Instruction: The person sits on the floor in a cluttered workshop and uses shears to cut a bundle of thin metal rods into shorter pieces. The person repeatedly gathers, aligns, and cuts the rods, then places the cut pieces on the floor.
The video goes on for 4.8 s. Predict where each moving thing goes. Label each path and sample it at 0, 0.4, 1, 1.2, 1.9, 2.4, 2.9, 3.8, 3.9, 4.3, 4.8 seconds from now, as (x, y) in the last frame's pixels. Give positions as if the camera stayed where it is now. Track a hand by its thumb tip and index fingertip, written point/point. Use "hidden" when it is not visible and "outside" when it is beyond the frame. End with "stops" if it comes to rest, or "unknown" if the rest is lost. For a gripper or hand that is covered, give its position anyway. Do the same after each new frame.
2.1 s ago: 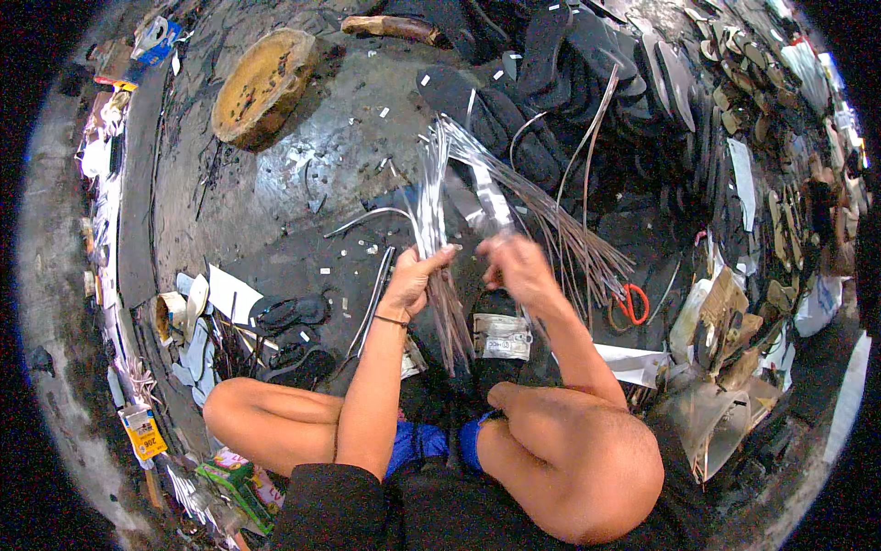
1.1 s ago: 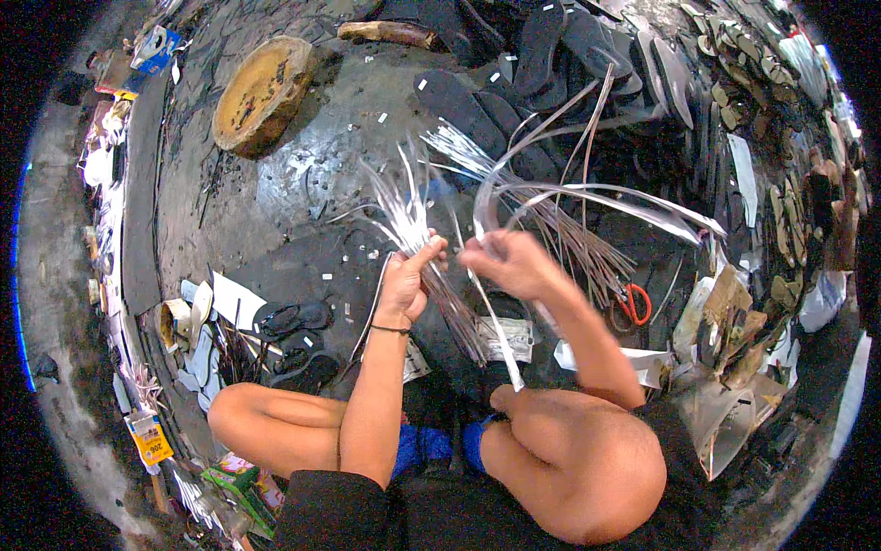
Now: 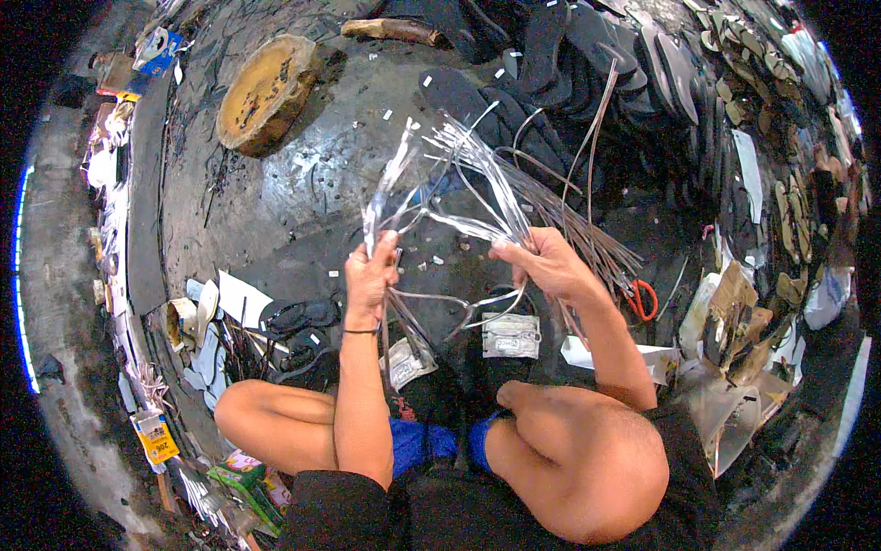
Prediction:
bundle of thin metal rods: (447, 234) (463, 222) (479, 214) (465, 233) (466, 231) (301, 255) (438, 240) (562, 201) (475, 228) (475, 236) (470, 240)
left hand: (393, 237)/(393, 239) (326, 219)/(335, 232) (489, 260)/(485, 268) (477, 252)/(475, 260) (373, 248)/(377, 255) (298, 239)/(310, 234) (449, 235)/(449, 241) (427, 234)/(420, 233) (452, 234)/(445, 232) (457, 233)/(453, 226) (466, 246)/(461, 237)
right hand: (499, 251)/(499, 259) (604, 179)/(580, 183) (486, 202)/(482, 204) (488, 231)/(490, 232) (562, 257)/(565, 258) (555, 256)/(569, 252) (468, 259)/(467, 258) (547, 205)/(545, 214) (482, 244)/(487, 243) (481, 274)/(486, 268) (478, 261)/(477, 262)

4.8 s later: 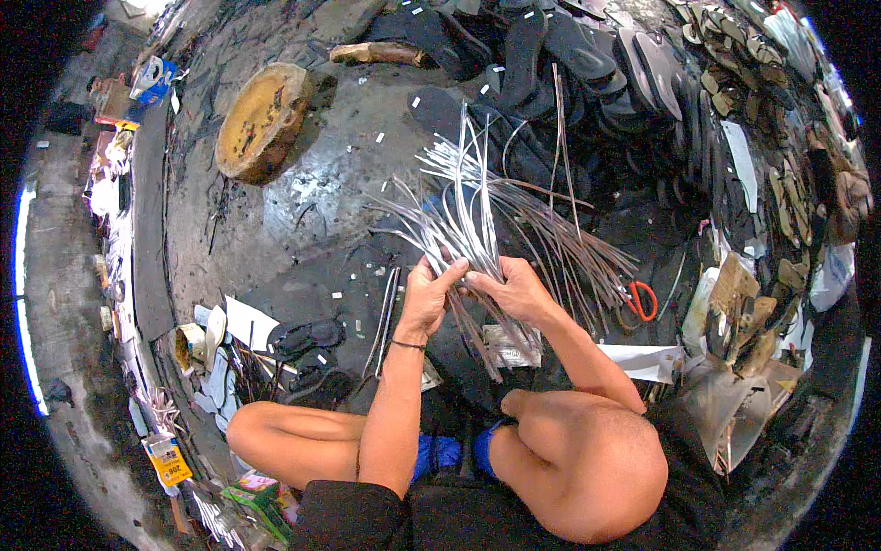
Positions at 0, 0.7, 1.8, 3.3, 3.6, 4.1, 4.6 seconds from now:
bundle of thin metal rods: (465, 255) (483, 240) (595, 165) (483, 258) stops
left hand: (462, 261)/(457, 253) (424, 269)/(423, 265) (366, 260)/(379, 274) (429, 250)/(433, 249) (441, 257)/(444, 260) (440, 258)/(444, 258) (456, 290)/(461, 282)
right hand: (475, 275)/(474, 277) (494, 260)/(498, 265) (576, 182)/(577, 187) (461, 304)/(463, 296) (453, 287)/(455, 284) (463, 278)/(463, 283) (468, 275)/(468, 276)

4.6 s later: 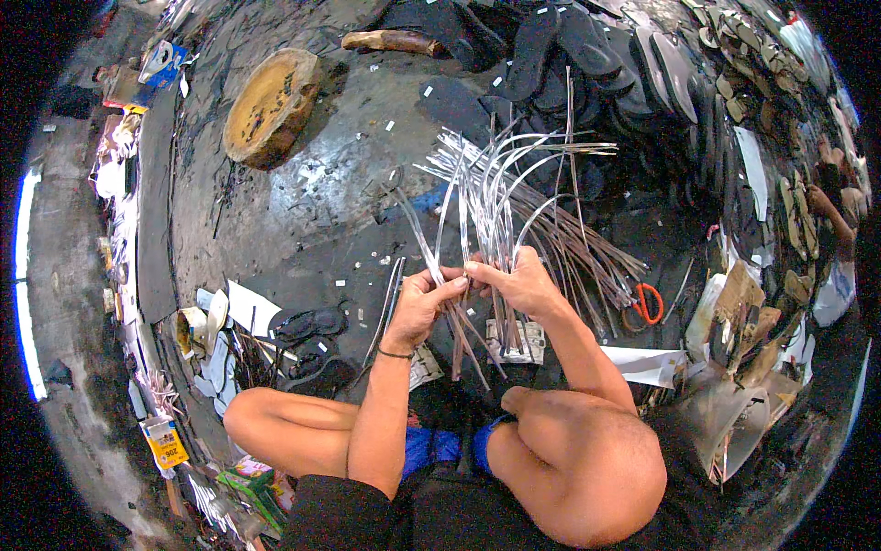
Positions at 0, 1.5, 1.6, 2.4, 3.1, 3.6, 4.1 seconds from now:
bundle of thin metal rods: (489, 251) (534, 200) (517, 214) (626, 156) (492, 246) (270, 40) (230, 51)
left hand: (462, 283)/(467, 275) (426, 258)/(436, 271) (425, 250)/(436, 265) (371, 288)/(385, 286) (456, 239)/(478, 232) outside outside
right hand: (474, 268)/(474, 268) (500, 231)/(501, 234) (487, 260)/(494, 251) (605, 171)/(596, 173) (479, 307)/(480, 274) unknown

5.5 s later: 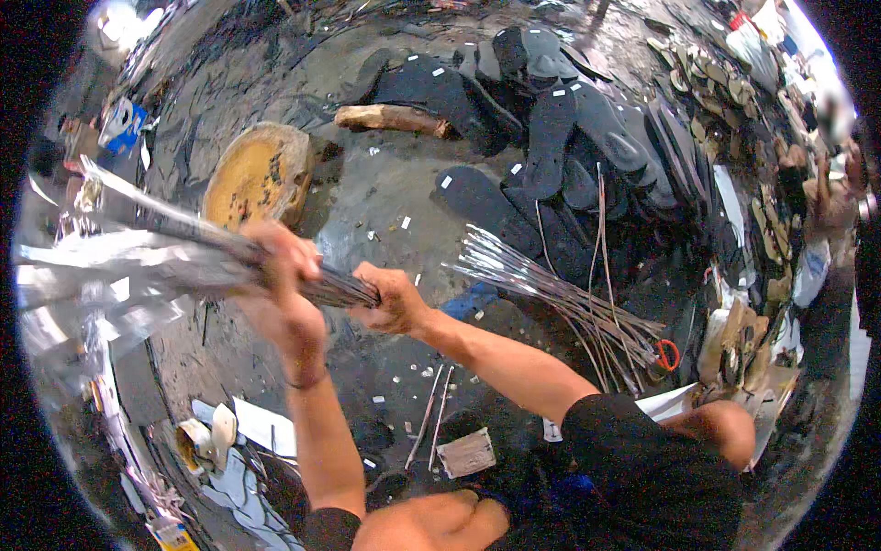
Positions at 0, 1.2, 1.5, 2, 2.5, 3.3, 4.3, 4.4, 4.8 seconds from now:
bundle of thin metal rods: (207, 262) (197, 304) (306, 357) (323, 318) (331, 326) (346, 351) (355, 335) (346, 327) (233, 293)
left hand: (284, 236)/(293, 247) (230, 282)/(260, 312) (340, 288)/(343, 292) (368, 310)/(375, 313) (356, 308)/(363, 312) (379, 354)/(387, 352) (396, 333)/(412, 342) (381, 325)/(392, 330) (261, 287)/(287, 302)
right hand: (358, 303)/(364, 289) (340, 331)/(339, 305) (365, 314)/(365, 299) (379, 359)/(377, 347) (396, 346)/(408, 342) (295, 156)/(310, 156) (415, 388)/(406, 343) (410, 380)/(412, 345) (341, 319)/(343, 296)

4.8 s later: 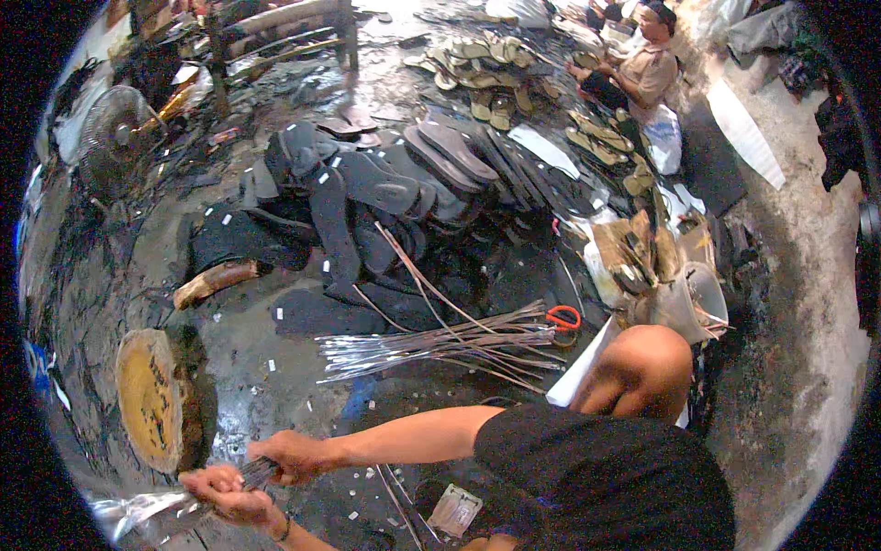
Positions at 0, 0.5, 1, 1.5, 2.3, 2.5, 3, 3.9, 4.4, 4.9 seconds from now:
bundle of thin metal rods: (186, 499) (255, 481) (109, 490) (135, 460) hidden hidden outside (300, 457) (327, 442) (339, 458)
orange-handled shears: (556, 320) (556, 320) (556, 320) (556, 320) (556, 320) (556, 320) (556, 320) (556, 320) (578, 321) (597, 323)
single thin metal rod: (396, 503) (396, 503) (396, 503) (396, 503) (382, 498) (299, 427) outside hidden hidden hidden
left hand: (197, 485)/(224, 486) (250, 433)/(261, 435) (150, 454)/(152, 461) unknown
right hand: (276, 476)/(263, 458) (270, 459)/(266, 451) (197, 500)/(144, 447) (220, 522)/(229, 510) (388, 464)/(380, 462) (337, 437)/(329, 427) (300, 545)/(285, 540) (278, 496)/(275, 484) (499, 320)/(499, 314) (604, 341)/(603, 324)

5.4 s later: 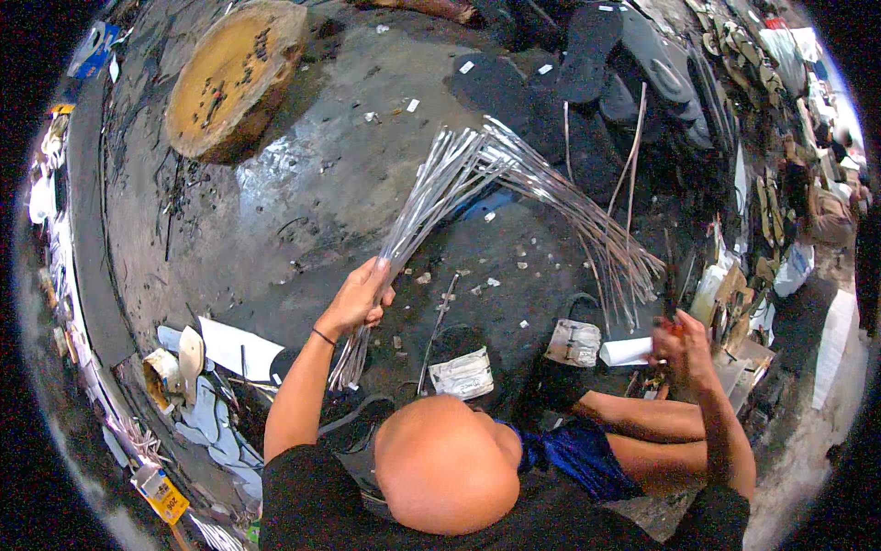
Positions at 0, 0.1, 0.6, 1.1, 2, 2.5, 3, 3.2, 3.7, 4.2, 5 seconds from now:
bundle of thin metal rods: (402, 241) (403, 242) (399, 263) (412, 271) (419, 281) (430, 289) (438, 289) (446, 280) (445, 286) (415, 335) (304, 280)
orange-handled shears: (670, 314) (609, 311) (445, 309) (457, 311) (467, 319) (463, 319) (474, 311) (481, 303) (491, 292) (491, 323) (587, 228)
left hand: (388, 263)/(395, 273) (382, 263)/(392, 275) (384, 294)/(394, 300) (396, 304)/(406, 305) (411, 307)/(413, 316) (417, 313)/(424, 322) (443, 313)/(447, 322) (447, 310)/(448, 321) (447, 299)/(448, 314) (445, 324)/(446, 336) (326, 270)/(327, 268)
right hand: (672, 314)/(658, 334) (613, 310)/(605, 329) (427, 322)/(459, 318) (457, 332)/(472, 320) (449, 320)/(487, 337) (455, 324)/(488, 337) (483, 323)/(503, 319) (497, 320)/(510, 313) (502, 310)/(510, 301) (481, 326)/(485, 312) (455, 242)/(422, 234)

